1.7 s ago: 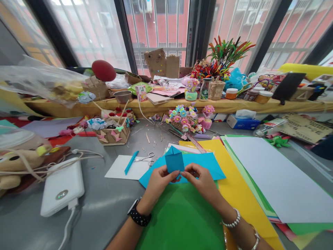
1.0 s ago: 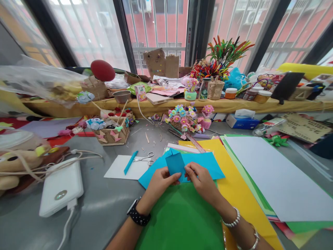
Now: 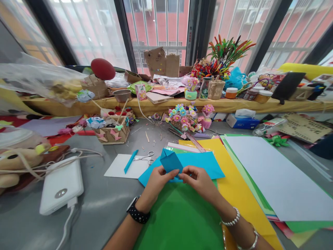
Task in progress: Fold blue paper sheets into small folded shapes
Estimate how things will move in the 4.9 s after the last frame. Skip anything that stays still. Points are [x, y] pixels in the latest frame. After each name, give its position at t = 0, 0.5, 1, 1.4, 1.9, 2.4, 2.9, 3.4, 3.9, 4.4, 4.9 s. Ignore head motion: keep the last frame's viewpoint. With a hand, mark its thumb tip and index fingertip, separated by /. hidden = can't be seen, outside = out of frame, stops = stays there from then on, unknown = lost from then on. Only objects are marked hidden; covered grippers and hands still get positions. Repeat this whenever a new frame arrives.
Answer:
small folded blue paper: [172, 164] [174, 166] [172, 165] [171, 163] [171, 165] [180, 169] [181, 171] stops
left hand: [180, 172]/[178, 173] [181, 173]/[181, 172] [181, 172]/[177, 175] [178, 169]/[175, 172] [179, 169]/[179, 169] [174, 164]/[174, 167] [177, 165]/[176, 170] [180, 169]/[181, 170] [177, 165]/[179, 168] [180, 168]/[180, 168] [178, 169]/[179, 168]
right hand: [179, 175]/[180, 180] [178, 179]/[183, 183] [177, 178]/[180, 185] [177, 176]/[178, 177] [182, 172]/[183, 173] [189, 167]/[190, 168] [188, 167]/[183, 163] [188, 169]/[181, 163] [187, 170]/[181, 168] [187, 167]/[183, 168] [186, 168]/[183, 169]

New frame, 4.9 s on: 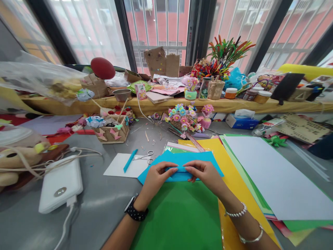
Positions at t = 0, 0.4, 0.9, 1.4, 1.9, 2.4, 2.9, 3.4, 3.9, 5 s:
small folded blue paper: [181, 172] [181, 172] [181, 172] [181, 172] [181, 174] [181, 175] [180, 178] [179, 177] [179, 175] [176, 178]
left hand: [177, 168]/[179, 167] [177, 169]/[178, 169] [176, 168]/[177, 168] [176, 168]/[177, 168] [178, 171]/[178, 169] [177, 170]/[178, 171] [179, 172]/[181, 173] [177, 170]/[177, 174] [176, 167]/[175, 172] [177, 169]/[169, 162]
right hand: [185, 168]/[182, 168] [184, 168]/[182, 169] [186, 166]/[185, 170] [186, 166]/[185, 171] [185, 167]/[184, 172] [186, 164]/[183, 171] [181, 172]/[181, 178] [182, 172]/[182, 178] [183, 170]/[185, 176] [178, 176]/[182, 185]

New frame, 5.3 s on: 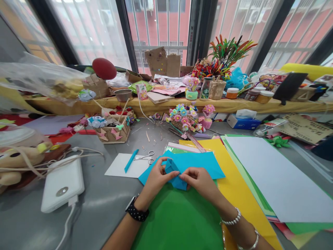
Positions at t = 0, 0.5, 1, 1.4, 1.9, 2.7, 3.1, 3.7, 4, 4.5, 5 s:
left hand: [180, 171]/[171, 160] [176, 167]/[167, 158] [179, 170]/[170, 159] [184, 177]/[178, 159] [183, 177]/[177, 158] [178, 166]/[181, 166] [176, 165]/[181, 167] [180, 171]/[182, 168] stops
right hand: [179, 175]/[183, 183] [181, 174]/[184, 181] [183, 168]/[184, 177] [182, 170]/[185, 174] [186, 167]/[186, 170] [187, 167]/[182, 164] [186, 168]/[181, 166] [185, 167]/[183, 167] [186, 168]/[183, 167] [185, 168]/[183, 168] [185, 167]/[183, 172]

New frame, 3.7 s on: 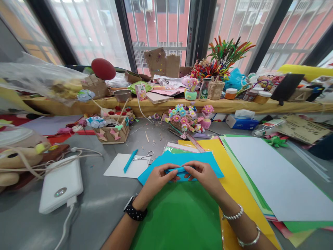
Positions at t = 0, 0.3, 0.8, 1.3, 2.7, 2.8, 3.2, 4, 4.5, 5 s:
left hand: [179, 171]/[181, 168] [179, 171]/[179, 167] [178, 170]/[179, 168] [179, 172]/[179, 169] [178, 170]/[178, 172] [179, 172]/[178, 172] [178, 170]/[176, 173] [180, 171]/[180, 168] [180, 174]/[182, 172] [176, 169]/[175, 167]

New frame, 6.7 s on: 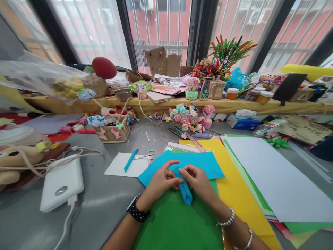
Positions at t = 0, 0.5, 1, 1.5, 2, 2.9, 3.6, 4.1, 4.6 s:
small folded blue paper: [184, 186] [184, 186] [184, 188] [185, 190] [179, 176] [177, 175] [176, 171] [177, 171] [179, 173]
left hand: [186, 180]/[181, 164] [186, 183]/[182, 171] [185, 181]/[182, 164] [186, 184]/[183, 162] [179, 170]/[172, 161] [178, 168]/[170, 160] [174, 164]/[167, 158] [175, 165]/[170, 161] [180, 174]/[176, 173]
right hand: [180, 169]/[182, 178] [179, 171]/[183, 179] [180, 171]/[183, 179] [181, 171]/[185, 180] [182, 171]/[187, 182] [180, 173]/[184, 183] [181, 170]/[184, 179] [185, 164]/[182, 173] [183, 175]/[185, 180]

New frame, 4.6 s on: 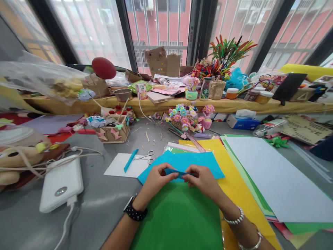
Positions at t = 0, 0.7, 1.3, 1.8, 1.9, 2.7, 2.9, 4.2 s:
left hand: [179, 174]/[176, 174] [177, 169]/[174, 170] [177, 167]/[176, 169] [178, 172]/[178, 170] [178, 172]/[179, 171] [179, 175]/[182, 174] [180, 176]/[183, 177] [184, 179]/[187, 180]
right hand: [183, 176]/[185, 180] [184, 169]/[189, 173] [185, 170]/[182, 169] [183, 171]/[181, 169] [183, 173]/[181, 171] [182, 173]/[183, 173] [183, 169]/[182, 172] [186, 165]/[184, 171]

